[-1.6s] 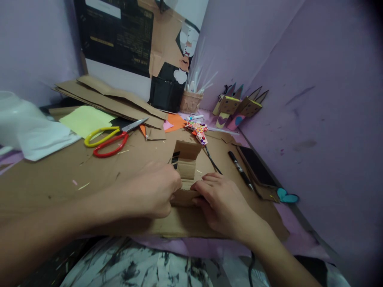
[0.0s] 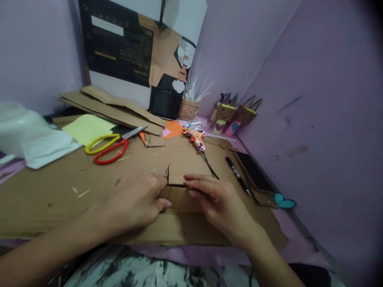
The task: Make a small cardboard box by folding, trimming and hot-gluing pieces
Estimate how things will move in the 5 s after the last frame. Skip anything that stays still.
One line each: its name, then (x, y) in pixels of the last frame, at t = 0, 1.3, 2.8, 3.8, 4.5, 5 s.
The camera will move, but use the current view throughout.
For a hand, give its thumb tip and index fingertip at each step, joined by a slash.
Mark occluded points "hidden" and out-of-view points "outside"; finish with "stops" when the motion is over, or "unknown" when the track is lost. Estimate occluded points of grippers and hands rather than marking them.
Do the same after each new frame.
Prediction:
small folded brown cardboard box: (181, 190) (180, 189) (176, 174) (174, 179) (175, 182) (180, 181)
left hand: (166, 200)/(158, 199) (166, 201)/(154, 202) (173, 165)/(163, 167) (176, 152)/(175, 160) (159, 205)/(176, 159) (174, 203)/(175, 158)
right hand: (193, 190)/(180, 187) (193, 191)/(182, 184) (189, 203)/(190, 159) (183, 213)/(188, 161) (181, 208)/(189, 162) (183, 199)/(191, 157)

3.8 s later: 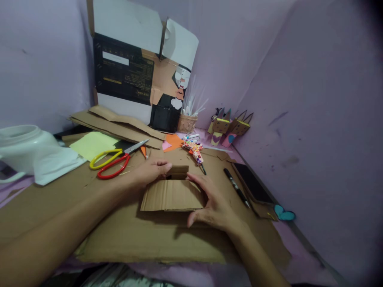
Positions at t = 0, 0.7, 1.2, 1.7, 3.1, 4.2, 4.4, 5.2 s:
small folded brown cardboard box: (174, 192) (175, 196) (179, 194) (178, 192) (180, 222) (173, 175) stops
left hand: (175, 166)/(174, 173) (160, 219)/(176, 172) (174, 217)/(174, 171) (177, 207)/(174, 171) (167, 247)/(175, 192) (173, 184)/(170, 158) (173, 184)/(170, 158) (177, 187)/(168, 161)
right hand: (183, 228)/(186, 174) (181, 222)/(187, 175) (182, 213)/(190, 171) (170, 215)/(187, 172) (164, 277)/(192, 192) (172, 182)/(177, 162) stops

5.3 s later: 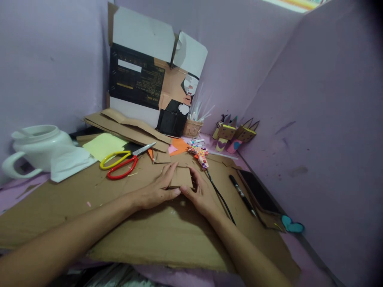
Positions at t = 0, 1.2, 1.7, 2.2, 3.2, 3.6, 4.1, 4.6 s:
small folded brown cardboard box: (181, 178) (189, 174) (186, 174) (187, 167) (180, 185) (180, 183) (180, 189) (184, 191)
left hand: (183, 191)/(175, 164) (179, 183)/(180, 178) (176, 182)/(178, 174) (189, 181)/(183, 157) (177, 183)/(180, 164) (178, 172)/(176, 163) (180, 175)/(178, 166) (188, 200)/(181, 167)
right hand: (179, 186)/(184, 167) (187, 177)/(195, 162) (182, 181)/(194, 166) (181, 179)/(195, 167) (177, 204)/(187, 169) (173, 200)/(188, 166) (190, 180)/(190, 172) (193, 179)/(196, 176)

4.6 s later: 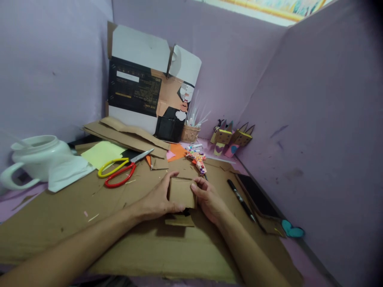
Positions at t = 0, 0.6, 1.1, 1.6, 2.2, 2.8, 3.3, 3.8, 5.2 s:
small folded brown cardboard box: (182, 198) (174, 219) (172, 218) (173, 217) (173, 212) (183, 203) (182, 207) (181, 202) (180, 197)
left hand: (186, 207)/(179, 173) (184, 187)/(185, 189) (186, 192)/(178, 195) (187, 192)/(178, 196) (189, 182)/(184, 188) (170, 209)/(179, 176) (172, 217)/(178, 175) (174, 203)/(168, 181) (179, 208)/(171, 182)
right hand: (190, 186)/(194, 182) (190, 200)/(188, 178) (186, 200)/(184, 174) (185, 199)/(183, 171) (188, 194)/(185, 173) (193, 183)/(192, 177) (181, 249)/(196, 182) (177, 215)/(190, 179) (184, 210)/(189, 181)

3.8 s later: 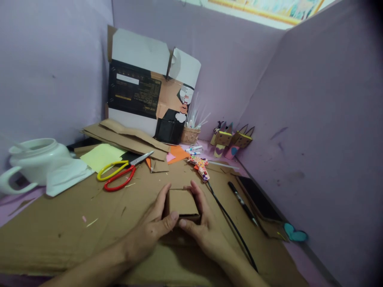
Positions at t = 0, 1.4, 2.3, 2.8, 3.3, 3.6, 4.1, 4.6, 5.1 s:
small folded brown cardboard box: (182, 206) (181, 201) (177, 196) (177, 195) (175, 200) (170, 189) (175, 195) (181, 197) (181, 203)
left hand: (174, 207)/(169, 184) (180, 212)/(171, 185) (175, 197)/(166, 176) (175, 188)/(172, 177) (174, 196)/(165, 177) (170, 186)/(163, 171) (174, 196)/(164, 173) (177, 206)/(169, 179) (180, 212)/(172, 181)
right hand: (178, 219)/(191, 182) (185, 214)/(190, 184) (191, 215)/(193, 195) (195, 197)/(186, 185) (190, 210)/(193, 199) (194, 198)/(195, 197) (184, 201)/(184, 207) (211, 187)/(201, 170) (198, 193)/(182, 184)

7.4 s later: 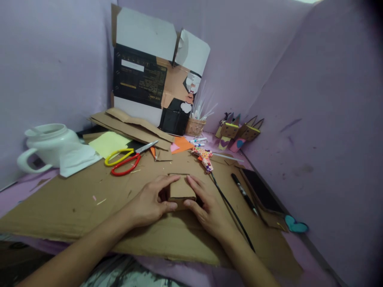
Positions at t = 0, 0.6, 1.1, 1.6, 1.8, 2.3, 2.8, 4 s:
small folded brown cardboard box: (181, 192) (181, 191) (181, 190) (185, 172) (186, 176) (184, 176) (185, 176) (184, 185)
left hand: (175, 204)/(181, 178) (179, 207)/(175, 174) (181, 197)/(177, 173) (184, 161)/(178, 170) (188, 160)/(178, 173) (183, 170)/(182, 163) (184, 177)/(180, 160) (183, 199)/(180, 172)
right hand: (185, 200)/(186, 176) (188, 198)/(185, 180) (189, 186)/(188, 171) unknown

